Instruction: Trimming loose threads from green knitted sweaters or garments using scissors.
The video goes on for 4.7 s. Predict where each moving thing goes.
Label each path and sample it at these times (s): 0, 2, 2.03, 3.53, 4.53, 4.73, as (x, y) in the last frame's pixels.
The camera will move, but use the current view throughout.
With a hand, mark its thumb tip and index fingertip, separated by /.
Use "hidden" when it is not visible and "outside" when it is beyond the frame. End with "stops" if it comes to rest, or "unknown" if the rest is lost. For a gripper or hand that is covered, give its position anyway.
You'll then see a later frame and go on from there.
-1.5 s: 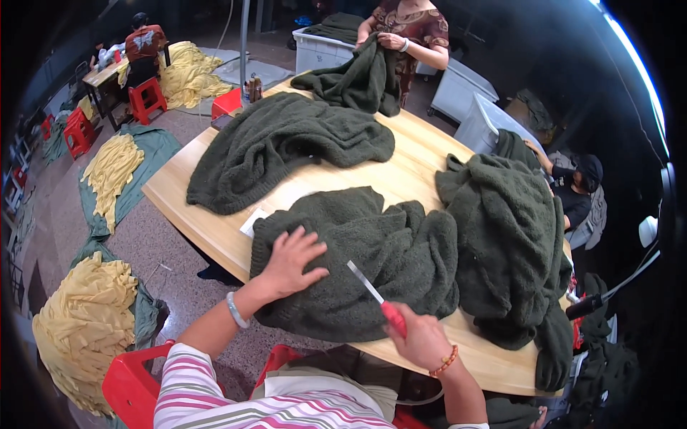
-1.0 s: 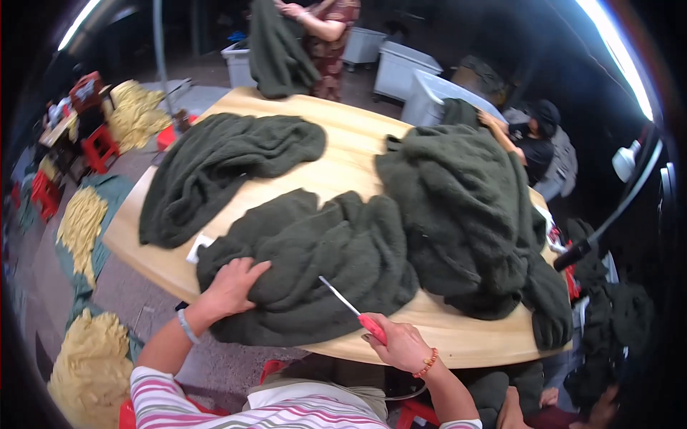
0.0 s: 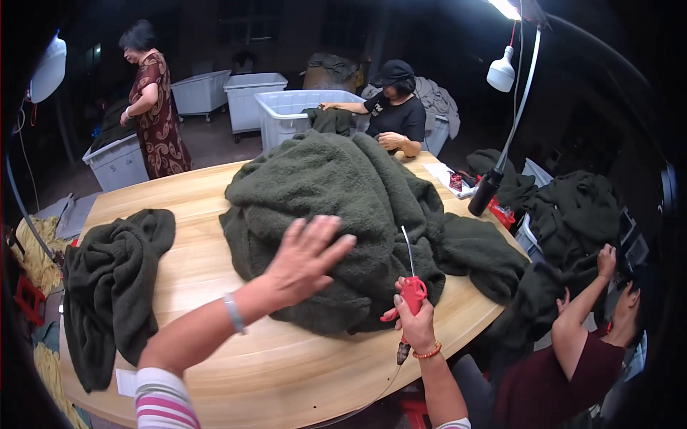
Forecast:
red air blow gun with metal nozzle: (412, 294) (321, 324) (321, 327) (272, 386) (258, 381) (260, 384)
dark green knitted sweater: (322, 209) (205, 325) stops
left hand: (324, 274)/(344, 237) (201, 407)/(174, 371) (218, 407)/(190, 368) (188, 339)/(180, 330) (197, 349)/(193, 343) (197, 351)/(193, 349)
right hand: (398, 297)/(401, 282) (314, 335)/(310, 312) (309, 338)/(305, 315) (274, 397)/(263, 378) (262, 393)/(253, 374) (265, 396)/(257, 377)

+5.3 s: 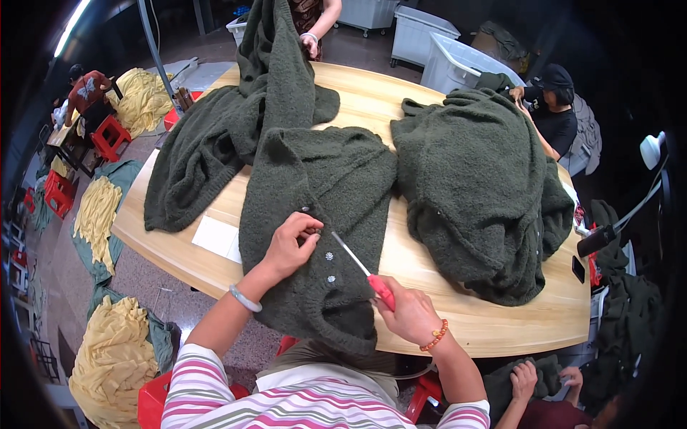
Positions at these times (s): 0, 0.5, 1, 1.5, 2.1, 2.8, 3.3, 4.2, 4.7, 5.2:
red air blow gun with metal nozzle: (380, 290) (386, 320) (390, 323) (390, 330) (361, 274) (432, 284) (466, 290) (360, 179) (488, 204) (356, 184)
dark green knitted sweater: (317, 220) (317, 224) (319, 229) (318, 226) (317, 223) (326, 208) (332, 175) (332, 242) (354, 246) (345, 250)
left hand: (317, 240)/(318, 230) (324, 258)/(324, 255) (334, 288)/(332, 276) (321, 266)/(323, 258) (294, 212)/(296, 208) (349, 255)/(356, 240) (265, 198)/(260, 157) (367, 334)/(375, 325) (340, 322)/(343, 309) (339, 315)/(337, 291)
right hand: (375, 303)/(378, 281) (386, 332)/(383, 312) (387, 335)/(388, 314) (387, 341)/(387, 319) (361, 286)/(364, 267) (422, 294)/(425, 277) (453, 296)/(457, 280) (350, 204)/(367, 182) (472, 217)/(475, 194) (342, 214)/(367, 187)

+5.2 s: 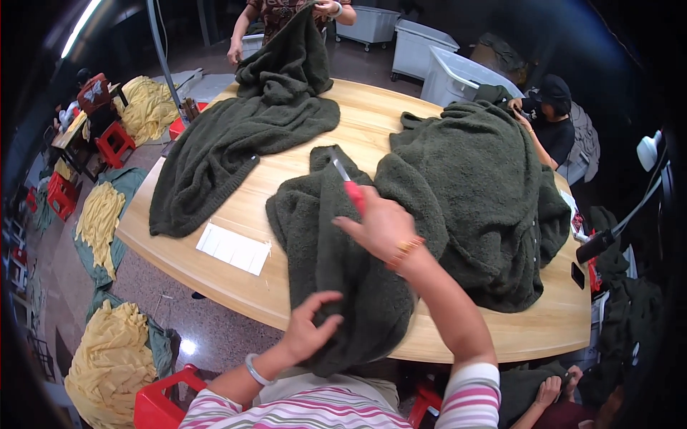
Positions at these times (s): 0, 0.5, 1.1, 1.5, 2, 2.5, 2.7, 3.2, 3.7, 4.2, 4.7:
red air blow gun with metal nozzle: (354, 194) (444, 189) (462, 322) (434, 377) (424, 375) (427, 373) (431, 371) (438, 342) (434, 336) (434, 333) (425, 368)
dark green knitted sweater: (343, 257) (352, 247) (387, 260) (377, 262) (372, 258) (373, 260) (373, 260) (369, 255) (363, 250) (362, 254) (360, 261)
left hand: (337, 321)/(335, 298) (382, 342)/(374, 305) (403, 302)/(399, 296) (394, 295)/(391, 297) (388, 297)/(390, 295) (383, 304)/(389, 293) (382, 305)/(388, 292) (398, 262)/(395, 260) (390, 269)/(388, 271) (390, 269)/(388, 271) (377, 287)/(371, 289)
right hand: (340, 223)/(365, 197) (426, 204)/(435, 188) (451, 330)/(457, 311) (421, 388)/(429, 370) (417, 385)/(424, 367) (419, 383)/(427, 364) (420, 382)/(427, 362) (430, 351)/(438, 334) (426, 345)/(431, 329) (426, 343)/(432, 326) (421, 377)/(428, 359)

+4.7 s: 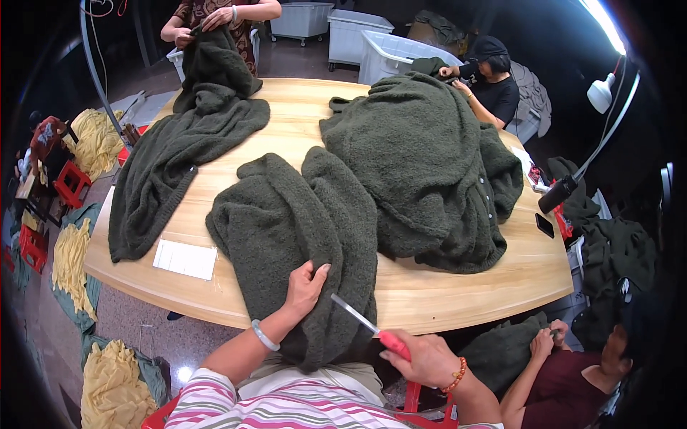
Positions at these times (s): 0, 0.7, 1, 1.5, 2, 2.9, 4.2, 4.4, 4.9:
red air blow gun with metal nozzle: (393, 343) (472, 319) (500, 307) (531, 291) (491, 299) (484, 287) (463, 284) (472, 294) (379, 321)
dark green knitted sweater: (298, 245) (300, 242) (396, 283) (537, 251) (544, 250) stops
dark green knitted sweater: (413, 163) (413, 163) (413, 163) (413, 163) (422, 173) (429, 137) (281, 224) (309, 217) (293, 232)
left hand: (330, 271)/(326, 273) (292, 263)/(278, 238) (408, 296)/(415, 234) (454, 262)/(475, 234) (381, 253)/(400, 239) (354, 137)/(359, 134) (306, 177)/(309, 173) (295, 183)/(303, 175) (288, 237)/(300, 230)
right hand: (390, 353)/(394, 334) (343, 312)/(340, 307) (421, 347)/(425, 318) (524, 286)/(522, 292) (481, 299)/(480, 300) (475, 290)/(475, 292) (453, 293)/(453, 280) (459, 301)/(459, 287) (380, 335)/(377, 311)

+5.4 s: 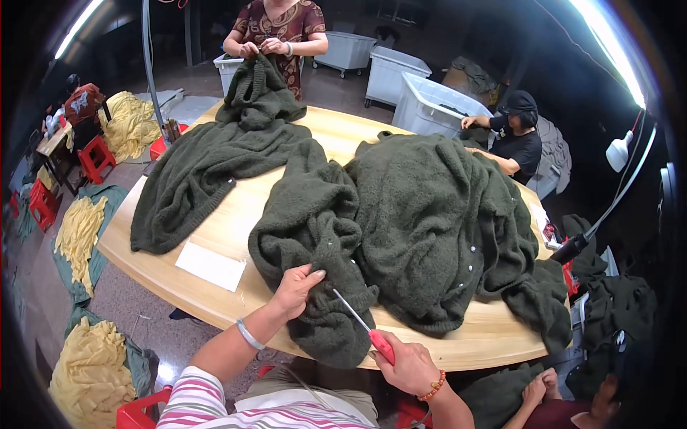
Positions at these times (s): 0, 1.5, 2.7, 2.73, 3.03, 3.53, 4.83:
red air blow gun with metal nozzle: (381, 344) (395, 321) (371, 317) (368, 321) (386, 316) (380, 312) (346, 312)
left hand: (322, 272)/(331, 269) (342, 245)/(342, 244) (321, 241)/(327, 241) (320, 241)/(326, 241) (280, 226)/(283, 228) (310, 241)/(312, 220) (299, 262)/(300, 253)
right hand: (375, 357)/(377, 335) (384, 331)/(391, 311) (367, 328)/(371, 308) (363, 333)/(367, 313) (377, 327)/(382, 309) (371, 323)/(376, 303) (343, 322)/(345, 303)

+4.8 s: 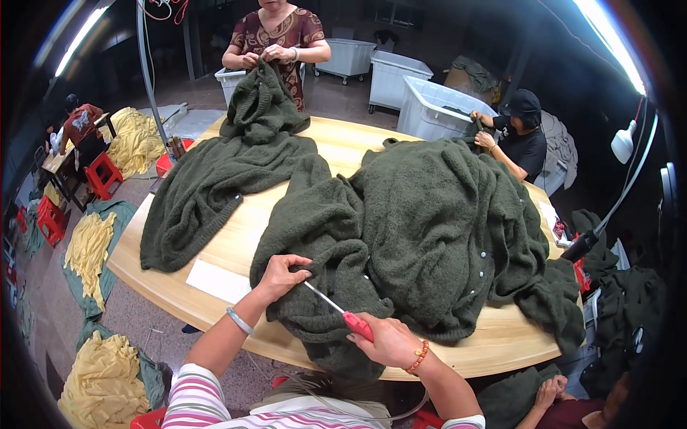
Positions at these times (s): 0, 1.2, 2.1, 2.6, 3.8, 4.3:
red air blow gun with metal nozzle: (357, 325) (355, 341) (405, 311) (414, 320) (404, 346) (389, 331)
dark green knitted sweater: (319, 263) (319, 263) (274, 249) (270, 250) (273, 254) (279, 242)
left hand: (309, 275)/(309, 266) (302, 267)/(302, 264) (146, 174)/(134, 172) (332, 289)/(331, 267) (326, 280)/(325, 259) (341, 267)/(341, 262)
right hand: (354, 335)/(357, 316) (349, 356)/(350, 336) (394, 320)/(396, 302) (402, 329)/(404, 310) (398, 355)/(400, 335) (383, 339)/(390, 323)

